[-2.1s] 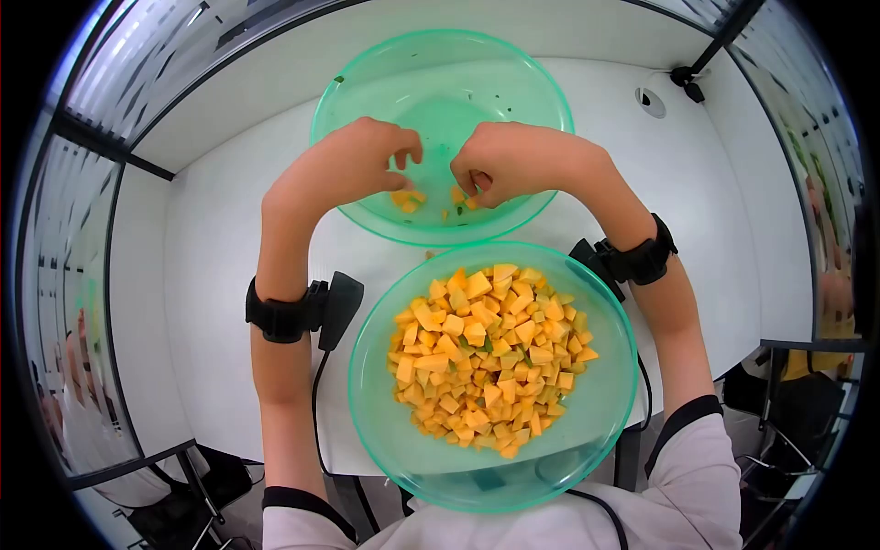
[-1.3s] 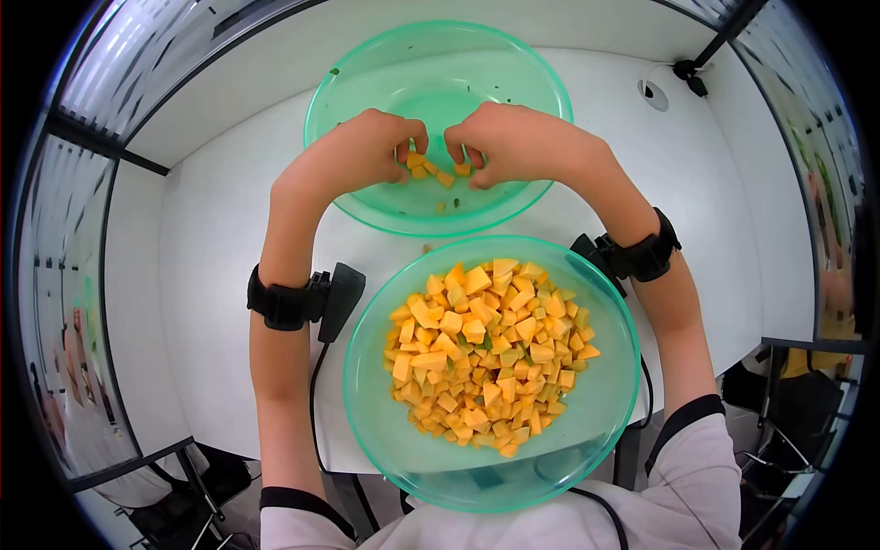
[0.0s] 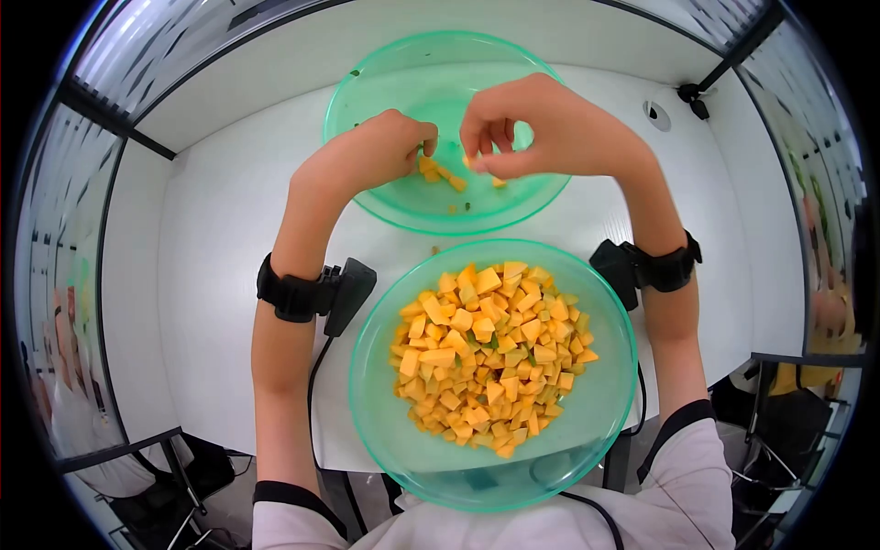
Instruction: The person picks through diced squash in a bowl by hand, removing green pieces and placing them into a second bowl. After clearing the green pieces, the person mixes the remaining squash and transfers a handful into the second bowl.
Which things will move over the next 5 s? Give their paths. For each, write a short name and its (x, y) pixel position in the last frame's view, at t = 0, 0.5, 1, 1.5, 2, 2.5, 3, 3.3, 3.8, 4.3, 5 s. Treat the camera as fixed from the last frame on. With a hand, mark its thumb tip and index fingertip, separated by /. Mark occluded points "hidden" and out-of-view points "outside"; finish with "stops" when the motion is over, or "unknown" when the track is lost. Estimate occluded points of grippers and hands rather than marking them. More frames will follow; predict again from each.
left hand: (403, 159)/(418, 154) (417, 156)/(434, 142) (431, 172)/(440, 154) (412, 180)/(411, 168) (420, 157)/(423, 155) (410, 151)/(425, 154) (422, 154)/(424, 153) (421, 157)/(425, 154) (427, 142)/(436, 137) (428, 135)/(431, 131) (421, 175)/(434, 153)
right hand: (485, 168)/(483, 155) (496, 178)/(487, 162) (499, 187)/(494, 166) (504, 185)/(495, 173) (494, 166)/(486, 166) (506, 162)/(483, 168) (499, 161)/(483, 168) (500, 163)/(484, 169) (495, 168)/(489, 168) (488, 162)/(485, 159) (503, 189)/(492, 174)

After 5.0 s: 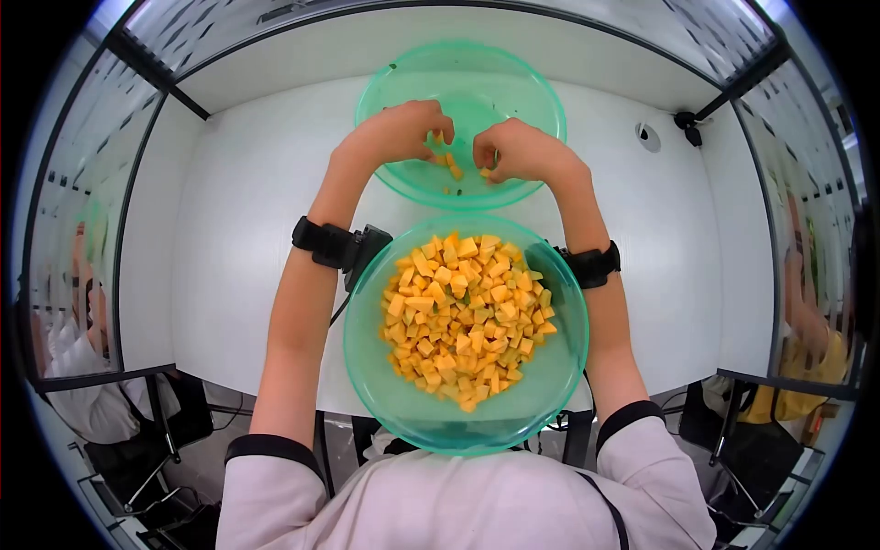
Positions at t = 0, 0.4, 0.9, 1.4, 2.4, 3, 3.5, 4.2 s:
orange squash cube: (485, 172) (478, 160) (490, 159) (522, 222) hidden hidden hidden hidden
left hand: (428, 161)/(442, 144) (420, 152)/(434, 134) (428, 154)/(430, 152) (460, 134)/(462, 130) (419, 338)/(486, 320) (426, 349)/(492, 332) (428, 337)/(488, 330) (468, 301)/(491, 310)
right hand: (495, 180)/(487, 168) (484, 164)/(486, 158) (499, 170)/(493, 157) (535, 232)/(521, 216) (508, 237)/(491, 218) (497, 219)/(494, 209) (490, 209)/(489, 205) (487, 185)/(482, 177)

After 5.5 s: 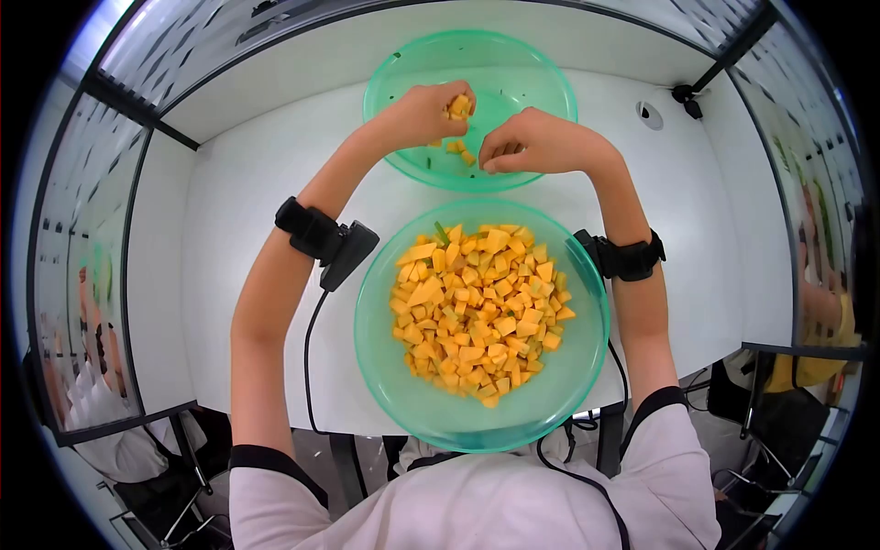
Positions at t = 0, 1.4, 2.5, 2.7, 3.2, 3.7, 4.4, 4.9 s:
handful of diced squash: (458, 107) (454, 164) (456, 165) (458, 163) (465, 167) stops
left hand: (466, 127)/(466, 113) (452, 133)/(463, 129) (439, 166)/(451, 145) (435, 155)/(445, 131) (434, 164)/(433, 156) (453, 199)/(474, 182) (436, 169)/(447, 151) (440, 170)/(440, 160)
right hand: (490, 167)/(487, 166) (485, 166)/(462, 163) (494, 170)/(479, 160) (490, 166)/(470, 147) (510, 174)/(501, 160) (511, 163)/(503, 159) (515, 142)/(506, 132) (512, 168)/(504, 156)

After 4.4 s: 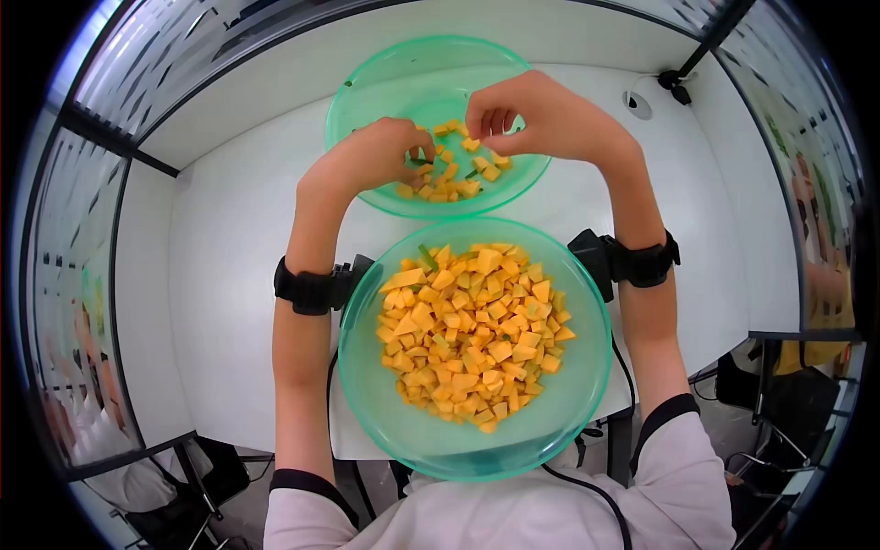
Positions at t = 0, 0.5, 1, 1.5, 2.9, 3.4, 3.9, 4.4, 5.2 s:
left hand: (413, 180)/(424, 160) (417, 181)/(416, 171) (418, 165)/(424, 157) (425, 228)/(448, 203) (411, 163)/(394, 156) (400, 168)/(397, 156) (397, 166)/(397, 155) (398, 167)/(401, 153) (411, 157)/(395, 157)
right hand: (493, 145)/(482, 135) (493, 173)/(484, 160) (539, 244)/(504, 229) (464, 174)/(449, 163) (471, 174)/(471, 165) (469, 158)/(466, 153) (499, 232)/(469, 217) (484, 146)/(474, 135) (493, 161)/(483, 154)

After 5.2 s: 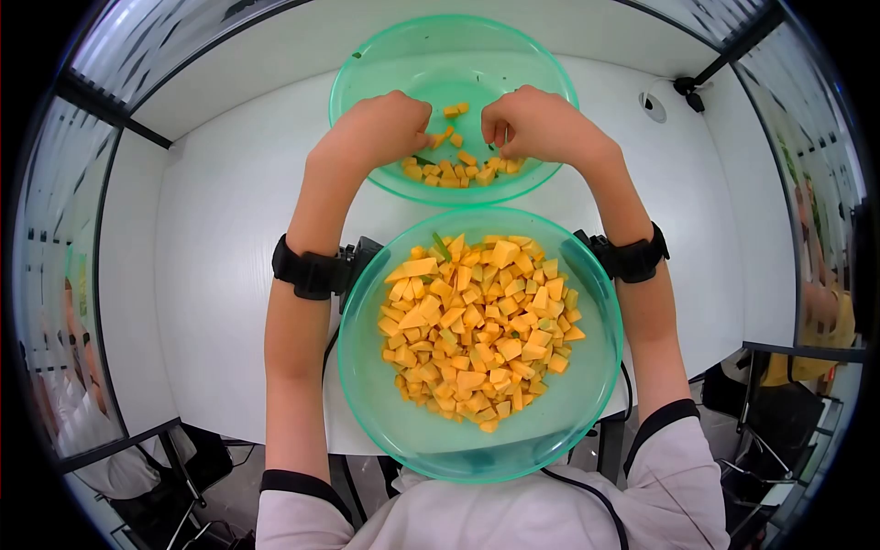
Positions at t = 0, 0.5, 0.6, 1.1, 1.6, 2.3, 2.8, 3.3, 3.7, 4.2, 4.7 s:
left hand: (424, 138)/(406, 136) (428, 143)/(407, 139) (428, 143)/(407, 138) (424, 142)/(407, 139) (421, 142)/(408, 137) (420, 143)/(407, 137) (419, 142)/(407, 137) (459, 156)/(452, 148) (471, 140)/(471, 122) (430, 137)/(450, 119) (444, 134)/(432, 127)
right hand: (511, 149)/(501, 141) (508, 147)/(500, 139) (508, 148)/(501, 138) (513, 147)/(507, 141) (500, 129)/(496, 123) (521, 205)/(503, 192) (492, 137)/(483, 130) (498, 130)/(491, 125) (496, 135)/(493, 128) (512, 143)/(502, 132) (515, 143)/(506, 141)

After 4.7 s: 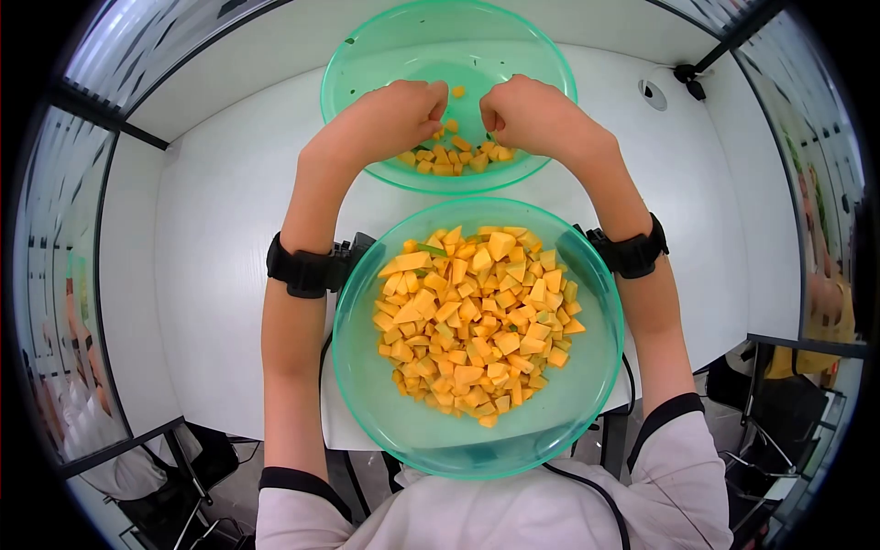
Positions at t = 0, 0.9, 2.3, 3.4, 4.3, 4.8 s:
left hand: (436, 124)/(424, 117) (435, 254)/(449, 205) (429, 355)/(467, 339) (474, 424)/(532, 398) (502, 427)/(544, 408) (482, 374)/(526, 327)

